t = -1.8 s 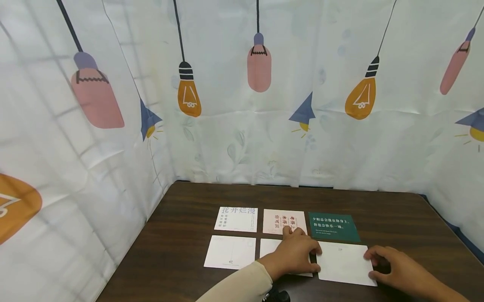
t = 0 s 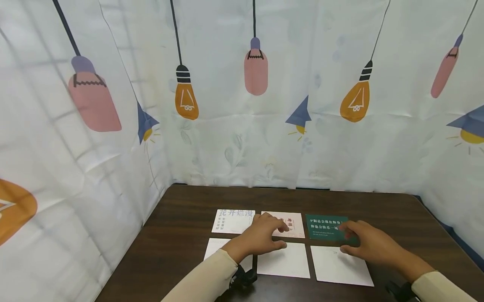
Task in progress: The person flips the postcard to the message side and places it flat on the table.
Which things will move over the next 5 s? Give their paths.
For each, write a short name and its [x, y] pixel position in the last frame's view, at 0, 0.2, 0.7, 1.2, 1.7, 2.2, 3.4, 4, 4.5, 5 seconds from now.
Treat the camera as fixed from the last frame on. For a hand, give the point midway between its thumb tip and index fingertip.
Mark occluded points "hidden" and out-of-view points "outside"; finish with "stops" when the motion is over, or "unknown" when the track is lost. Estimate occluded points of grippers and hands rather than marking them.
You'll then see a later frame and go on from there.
left hand: [281, 242] [274, 239] [257, 233] [246, 231] [234, 227] [224, 224] [213, 222] [209, 222] stops
right hand: [334, 244] [327, 238] [312, 232] [299, 228] [285, 226] [273, 224] [256, 223] [252, 223] [247, 223] [246, 222]

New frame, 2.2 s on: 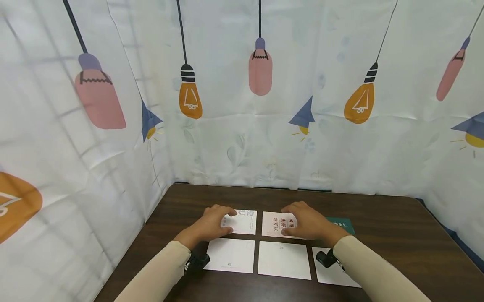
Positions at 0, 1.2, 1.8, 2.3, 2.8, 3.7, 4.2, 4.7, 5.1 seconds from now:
left hand: [226, 224] [215, 222] [211, 222] [211, 222] [211, 221] [212, 220] [211, 219] [210, 217] [209, 213]
right hand: [275, 224] [258, 223] [254, 223] [249, 223] [248, 222] [246, 222] [246, 221] [247, 218] [248, 215]

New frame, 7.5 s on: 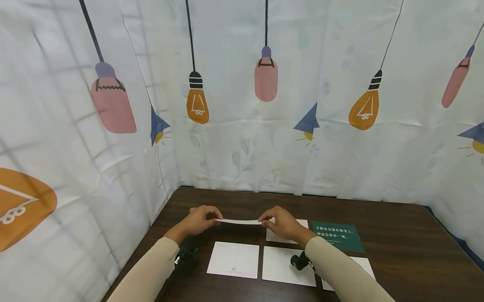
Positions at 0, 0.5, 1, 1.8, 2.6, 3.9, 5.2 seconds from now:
left hand: [213, 224] [211, 223] [213, 226] [214, 228] [214, 228] [245, 229] [266, 229]
right hand: [253, 225] [254, 225] [251, 230] [250, 233] [250, 234] [273, 232] [295, 232]

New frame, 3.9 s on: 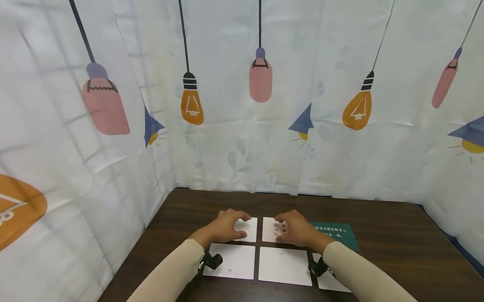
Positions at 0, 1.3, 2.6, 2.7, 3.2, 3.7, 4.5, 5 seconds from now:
left hand: [241, 230] [261, 230] [263, 228] [262, 228] [262, 227] [261, 225] [257, 225] [257, 228]
right hand: [269, 233] [291, 232] [291, 231] [291, 231] [291, 229] [293, 225] [298, 224] [301, 230]

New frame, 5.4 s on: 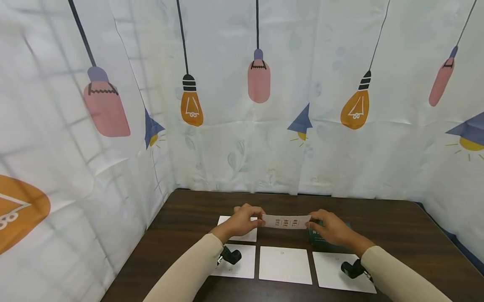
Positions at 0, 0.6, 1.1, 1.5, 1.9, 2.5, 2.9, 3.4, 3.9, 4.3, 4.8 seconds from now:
left hand: [258, 226] [258, 225] [256, 229] [256, 227] [259, 230] [260, 231] [260, 232] [259, 232] [264, 230] [276, 231] [285, 234]
right hand: [300, 228] [300, 228] [299, 230] [300, 229] [296, 231] [295, 232] [294, 234] [293, 235] [299, 231] [305, 232] [314, 232]

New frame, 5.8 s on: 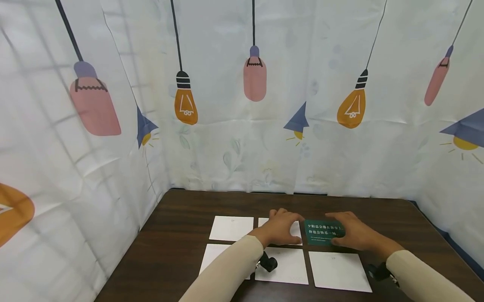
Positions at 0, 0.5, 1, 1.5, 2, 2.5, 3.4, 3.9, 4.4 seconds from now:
left hand: [298, 233] [303, 235] [305, 234] [306, 233] [307, 232] [307, 231] [307, 229] [307, 222] [302, 229]
right hand: [322, 231] [328, 232] [332, 232] [336, 232] [336, 232] [335, 232] [339, 226] [346, 227] [349, 231]

